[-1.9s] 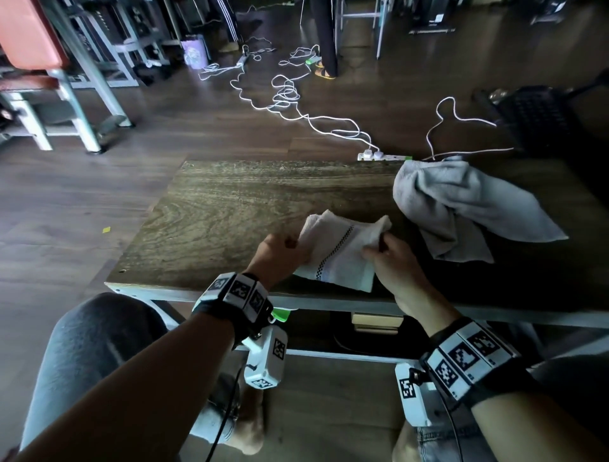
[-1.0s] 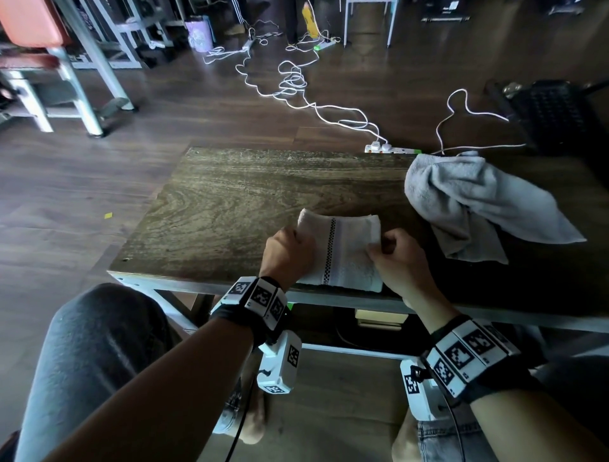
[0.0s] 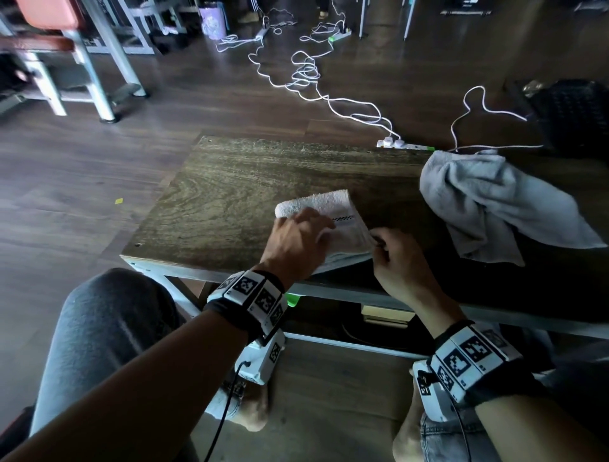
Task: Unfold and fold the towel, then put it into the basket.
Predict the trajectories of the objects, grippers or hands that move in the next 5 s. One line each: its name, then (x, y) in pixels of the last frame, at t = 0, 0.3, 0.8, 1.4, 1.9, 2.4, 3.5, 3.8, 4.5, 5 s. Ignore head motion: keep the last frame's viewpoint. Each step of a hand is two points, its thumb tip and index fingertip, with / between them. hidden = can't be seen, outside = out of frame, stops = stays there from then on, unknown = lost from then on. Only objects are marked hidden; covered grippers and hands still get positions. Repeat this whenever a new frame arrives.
white towel with checkered stripe: (331, 227) (322, 223) (319, 227) (330, 232) (339, 235) (336, 236) (334, 249) (326, 243) (223, 227) (5, 294)
left hand: (332, 239)/(339, 229) (343, 258)/(345, 239) (348, 270)/(354, 239) (331, 250)/(329, 222) (326, 219)/(330, 216) (327, 236)/(328, 213) (315, 234)/(299, 234) (321, 217)/(303, 219) (190, 217)/(178, 200) outside
right hand: (374, 247)/(365, 236) (368, 251)/(358, 245) (365, 257)/(361, 251) (351, 236)/(354, 240) (332, 240)/(331, 218) (335, 245)/(350, 218) (348, 247)/(375, 231) (350, 227)/(356, 222) (276, 222)/(299, 179) (86, 251)/(92, 204)

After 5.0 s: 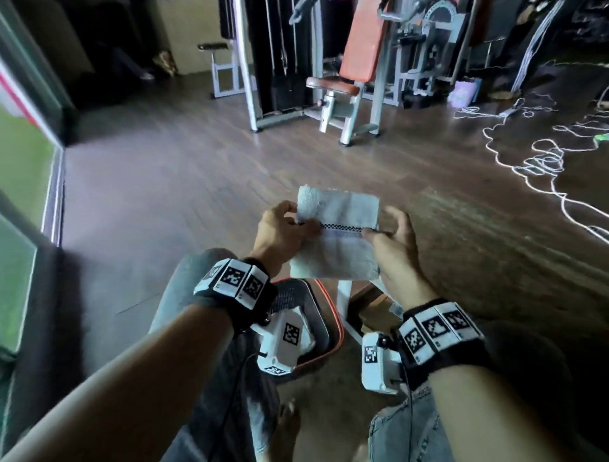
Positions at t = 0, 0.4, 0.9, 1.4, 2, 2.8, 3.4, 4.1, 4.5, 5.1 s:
white towel with checkered stripe: (336, 233) (266, 285) (286, 319) (282, 323) (288, 309) hidden hidden hidden hidden hidden
left hand: (322, 225)/(306, 217) (259, 289)/(244, 284) (279, 330)/(280, 323) (278, 327)/(275, 325) (278, 275)/(281, 280) (440, 260)/(438, 270) outside outside outside outside
right hand: (361, 231)/(379, 206) (288, 278)/(289, 256) (295, 306)/(294, 298) (289, 318)/(297, 312) (301, 272)/(310, 274) (467, 272)/(474, 278) outside outside outside outside

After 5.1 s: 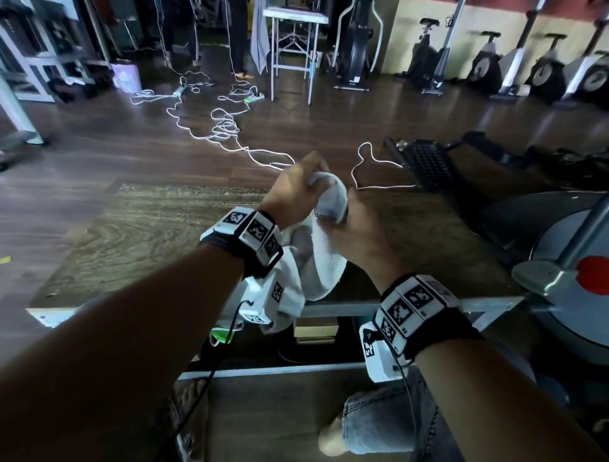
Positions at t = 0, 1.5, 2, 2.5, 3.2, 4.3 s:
white towel with checkered stripe: (314, 250) (285, 158) (276, 154) (267, 147) (263, 179) (264, 281)
left hand: (326, 182)/(323, 179) (262, 121)/(265, 121) (215, 122)/(223, 119) (216, 117)/(218, 119) (201, 171)/(203, 172) (189, 268)/(177, 281)
right hand: (316, 218)/(326, 201) (302, 125)/(297, 128) (328, 137)/(321, 136) (327, 141)/(324, 136) (317, 178)/(315, 179) (337, 273)/(345, 290)

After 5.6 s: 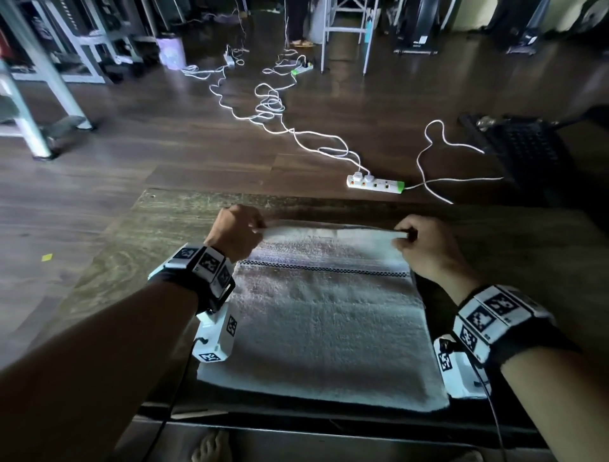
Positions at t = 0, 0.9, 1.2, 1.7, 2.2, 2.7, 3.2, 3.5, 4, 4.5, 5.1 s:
white towel with checkered stripe: (324, 314) (338, 334) (339, 329) (336, 325) (336, 326) (338, 327) (341, 329) (340, 330) (340, 328) (342, 330) (351, 324)
left hand: (263, 235)/(264, 229) (347, 271)/(343, 261) (342, 264)/(348, 257) (340, 260)/(349, 255) (344, 261)/(349, 257) (349, 267)/(341, 263) (351, 266)/(346, 263) (349, 266)/(346, 265) (349, 267)/(344, 270) (359, 272)/(352, 272) (289, 285)/(288, 276)
right hand: (395, 240)/(393, 235) (351, 274)/(354, 266) (351, 269)/(353, 258) (363, 263)/(361, 249) (373, 258)/(374, 246) (369, 260)/(373, 251) (369, 261)/(375, 253) (365, 261)/(371, 251) (359, 268)/(361, 255) (367, 267)/(363, 263) (449, 238)/(444, 224)

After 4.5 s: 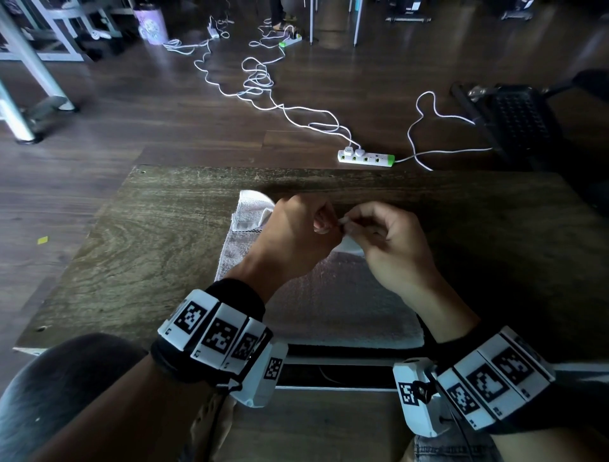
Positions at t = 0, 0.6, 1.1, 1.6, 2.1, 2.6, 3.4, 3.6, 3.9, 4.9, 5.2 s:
white towel with checkered stripe: (325, 283) (334, 278) (327, 283) (329, 286) (318, 245) (321, 198) (313, 284) (315, 269) (314, 272) (319, 281) (322, 282)
left hand: (340, 230)/(334, 230) (276, 245)/(275, 238) (223, 249)/(227, 238) (221, 237)/(209, 226) (185, 133)/(201, 138) (168, 196)/(172, 198) (214, 234)/(217, 241) (229, 223)/(229, 226) (236, 227)/(236, 229) (234, 309)/(224, 296) (235, 297)/(222, 302)
right hand: (348, 225)/(344, 222) (422, 194)/(418, 182) (440, 201)/(438, 189) (449, 207)/(451, 193) (449, 147)/(446, 145) (470, 188)/(460, 191) (419, 246)/(411, 253) (409, 230)/(405, 241) (392, 233)/(394, 239) (408, 302)/(418, 295) (423, 304)/(428, 312)

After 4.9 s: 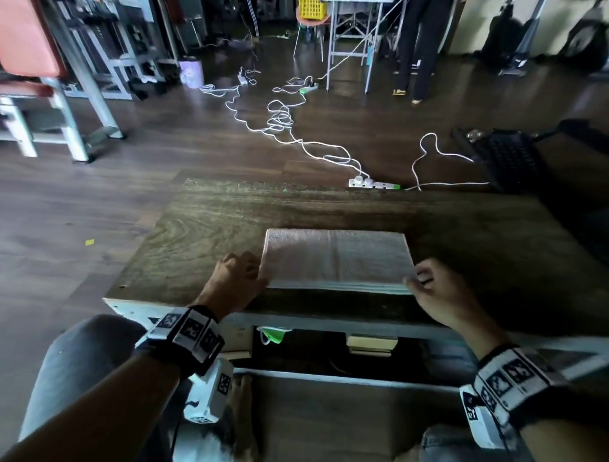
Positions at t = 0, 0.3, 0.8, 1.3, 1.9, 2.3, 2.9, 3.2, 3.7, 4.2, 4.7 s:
white towel with checkered stripe: (336, 260) (339, 261) (338, 263) (337, 264) (340, 283) (337, 284) (333, 282) (327, 281) (332, 280) (342, 271) (355, 262)
left hand: (270, 277)/(262, 269) (271, 270)/(260, 275) (288, 291)/(288, 276) (285, 292)/(280, 280) (340, 278)/(339, 262) (340, 281)/(339, 255) (306, 275)/(298, 250) (303, 273)/(290, 248) (300, 284)/(274, 273) (306, 259)/(319, 262) (326, 246)/(315, 265)
right hand: (405, 279)/(413, 276) (417, 282)/(421, 289) (398, 296)/(396, 281) (407, 299)/(407, 297) (353, 280)/(350, 263) (348, 283)/(350, 259) (361, 280)/(381, 255) (347, 287)/(352, 286) (368, 305)/(362, 268) (347, 335)/(339, 284) (379, 265)/(373, 269)

